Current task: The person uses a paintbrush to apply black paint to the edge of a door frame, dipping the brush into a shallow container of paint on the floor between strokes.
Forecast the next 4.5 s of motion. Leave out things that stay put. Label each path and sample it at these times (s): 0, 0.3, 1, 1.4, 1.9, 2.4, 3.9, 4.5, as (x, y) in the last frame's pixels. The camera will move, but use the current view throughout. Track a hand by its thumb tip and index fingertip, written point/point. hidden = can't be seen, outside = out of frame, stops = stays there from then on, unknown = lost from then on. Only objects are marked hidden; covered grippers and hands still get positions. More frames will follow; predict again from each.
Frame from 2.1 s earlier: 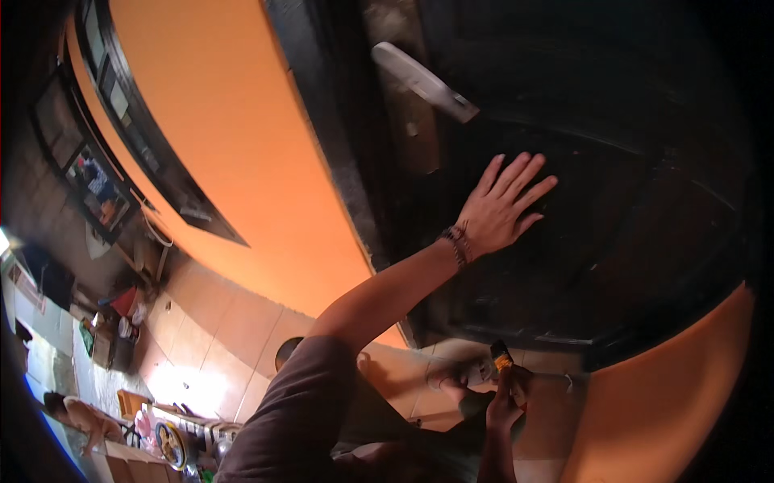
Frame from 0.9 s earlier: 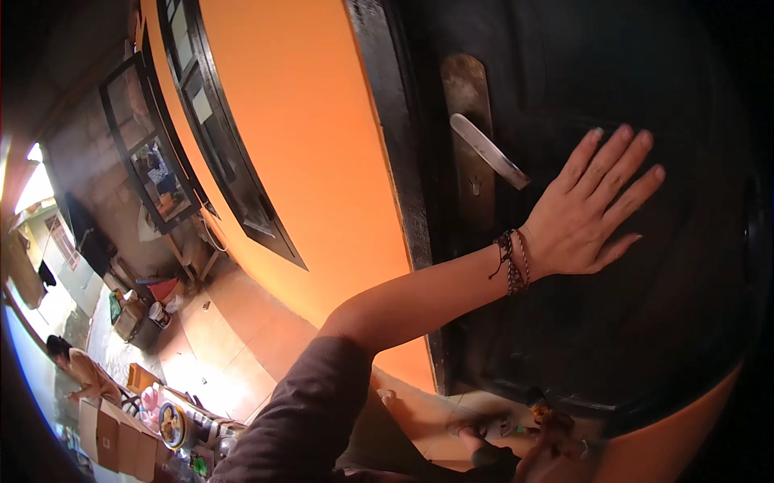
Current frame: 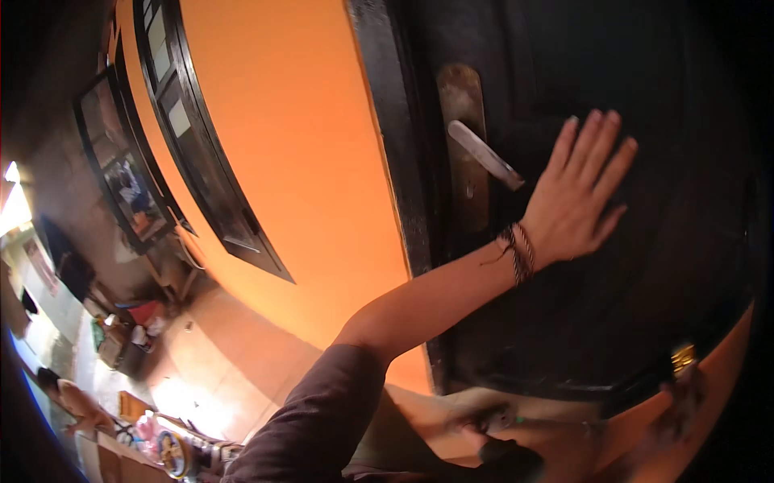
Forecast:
paintbrush with cream handle and red tip: (683, 368) (646, 337) (405, 190) outside (437, 224) (629, 411) (448, 405) (383, 392)
left hand: (615, 206)/(623, 131) (617, 223)/(616, 156) (464, 395)/(468, 388) (415, 385)/(415, 382) (421, 391)/(418, 382) (322, 406)/(310, 347) (374, 450)/(371, 457) (345, 366)/(346, 369)

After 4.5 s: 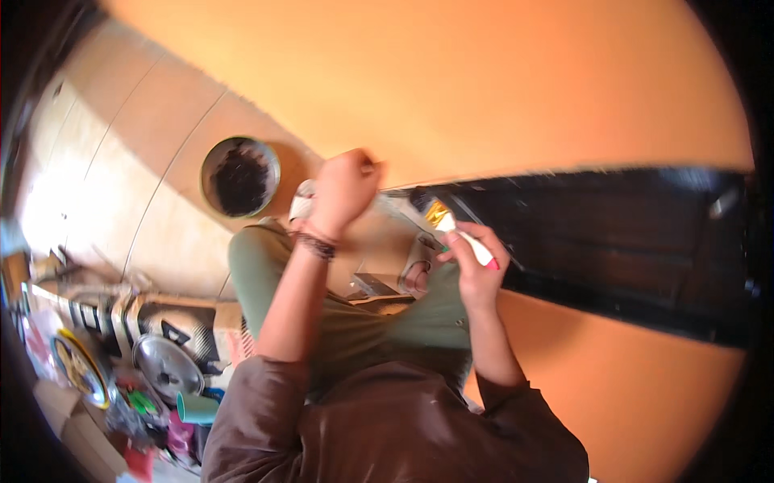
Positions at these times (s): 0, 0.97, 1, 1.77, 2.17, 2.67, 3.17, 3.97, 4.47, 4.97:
paintbrush with cream handle and red tip: (456, 231) (261, 181) (262, 182) (262, 188) (258, 185) (263, 189) (249, 178) (268, 189) stops
left hand: (384, 160)/(373, 162) (341, 96)/(336, 109) (342, 96)/(336, 109) (333, 92)/(327, 105) (331, 90)/(326, 103) (327, 91)/(321, 102) (323, 91)/(319, 103) (323, 90)/(317, 101) (318, 92)/(313, 103) (315, 92)/(308, 104)
right hand: (453, 230)/(453, 222) (265, 188)/(256, 183) (266, 188)/(258, 184) (268, 193)/(258, 191) (264, 191)/(255, 190) (271, 196)/(261, 194) (253, 185)/(246, 184) (275, 194)/(273, 197) (277, 198)/(274, 201) (282, 196)/(275, 196)

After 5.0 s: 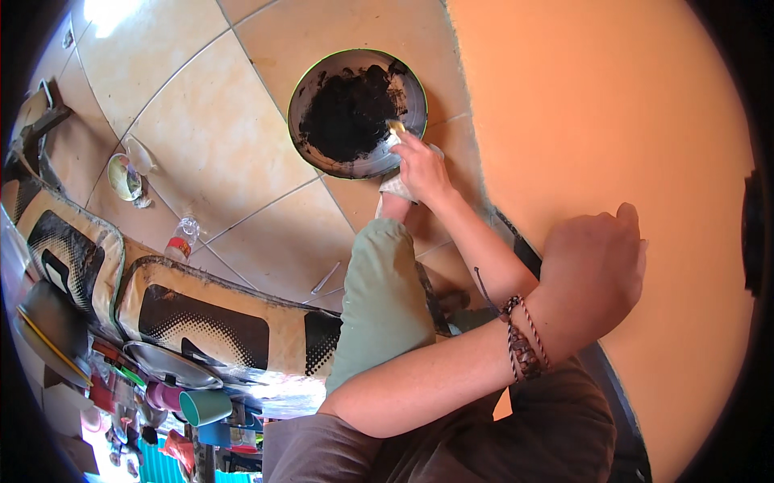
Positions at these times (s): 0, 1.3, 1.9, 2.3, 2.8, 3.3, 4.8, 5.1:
paintbrush with cream handle and red tip: (398, 134) (576, 346) (543, 404) (558, 423) (567, 428) (582, 418) (609, 461) (608, 459)
left hand: (636, 243)/(616, 237) outside outside outside outside outside (515, 260)/(504, 246) (516, 258)/(505, 244)
right hand: (403, 157)/(393, 149) (581, 358)/(591, 351) (542, 409)/(545, 409) (550, 428)/(559, 426) (558, 431)/(567, 431) (576, 422)/(583, 423) (605, 461)/(610, 462) (605, 455)/(608, 460)

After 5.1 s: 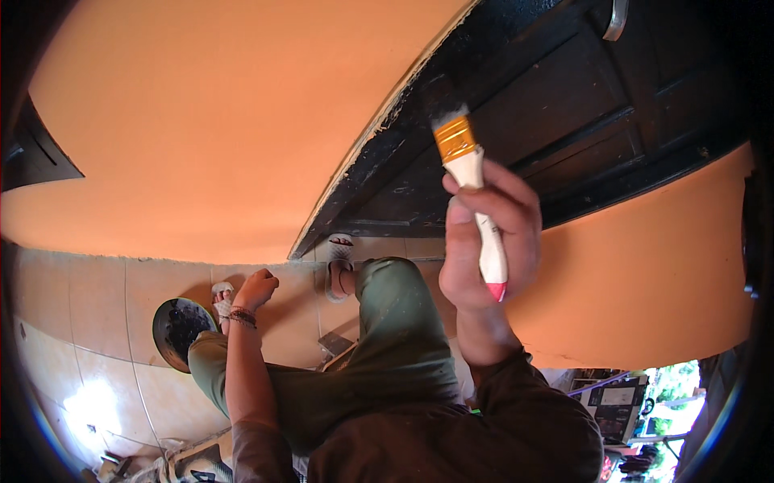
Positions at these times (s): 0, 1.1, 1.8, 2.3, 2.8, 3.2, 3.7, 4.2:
paintbrush with cream handle and red tip: (470, 184) (473, 181) (440, 193) (433, 197) (440, 192) (418, 205) (409, 208) (399, 215)
right hand: (454, 199)/(462, 187) (459, 190)/(466, 179) (434, 206)/(436, 192) (426, 206)/(426, 196) (435, 203)/(434, 192) (416, 215)/(414, 203) (404, 220)/(403, 205) (392, 226)/(394, 218)

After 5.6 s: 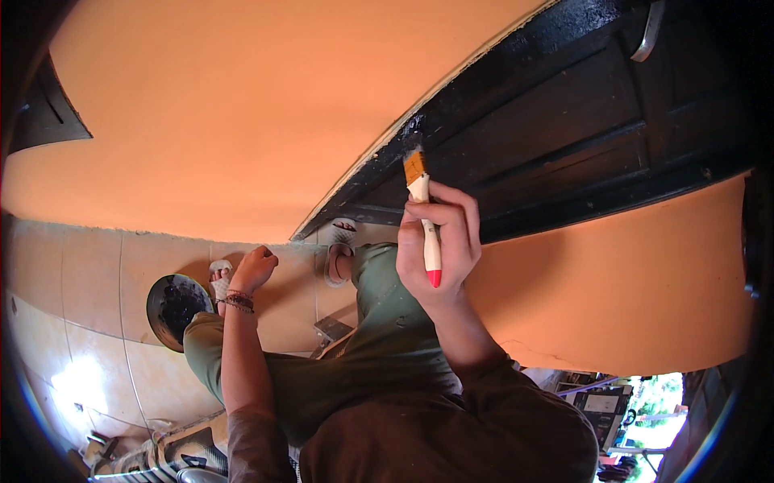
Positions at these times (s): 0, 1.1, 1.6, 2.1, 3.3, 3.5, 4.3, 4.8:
paintbrush with cream handle and red tip: (422, 203) (452, 201) (472, 180) (455, 190) (476, 187) (430, 204) (408, 214) (413, 208)
right hand: (418, 210)/(419, 202) (447, 213)/(445, 204) (466, 184)/(466, 178) (453, 199)/(452, 188) (471, 196)/(467, 187) (429, 212)/(426, 204) (403, 223)/(403, 214) (408, 216)/(409, 211)

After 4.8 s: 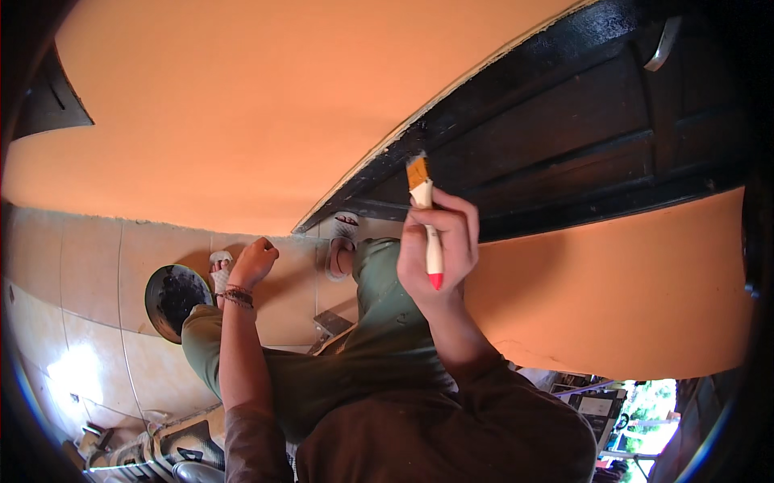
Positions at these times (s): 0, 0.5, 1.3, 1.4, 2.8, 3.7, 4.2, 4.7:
paintbrush with cream handle and red tip: (424, 205) (409, 213) (411, 210) (402, 213) (411, 216) (435, 212) (439, 209) (414, 213)
right hand: (419, 213)/(420, 208) (405, 221)/(404, 212) (401, 217)/(402, 213) (399, 217)/(399, 213) (407, 221)/(408, 215) (425, 217)/(427, 210) (431, 215)/(434, 210) (408, 217)/(408, 211)

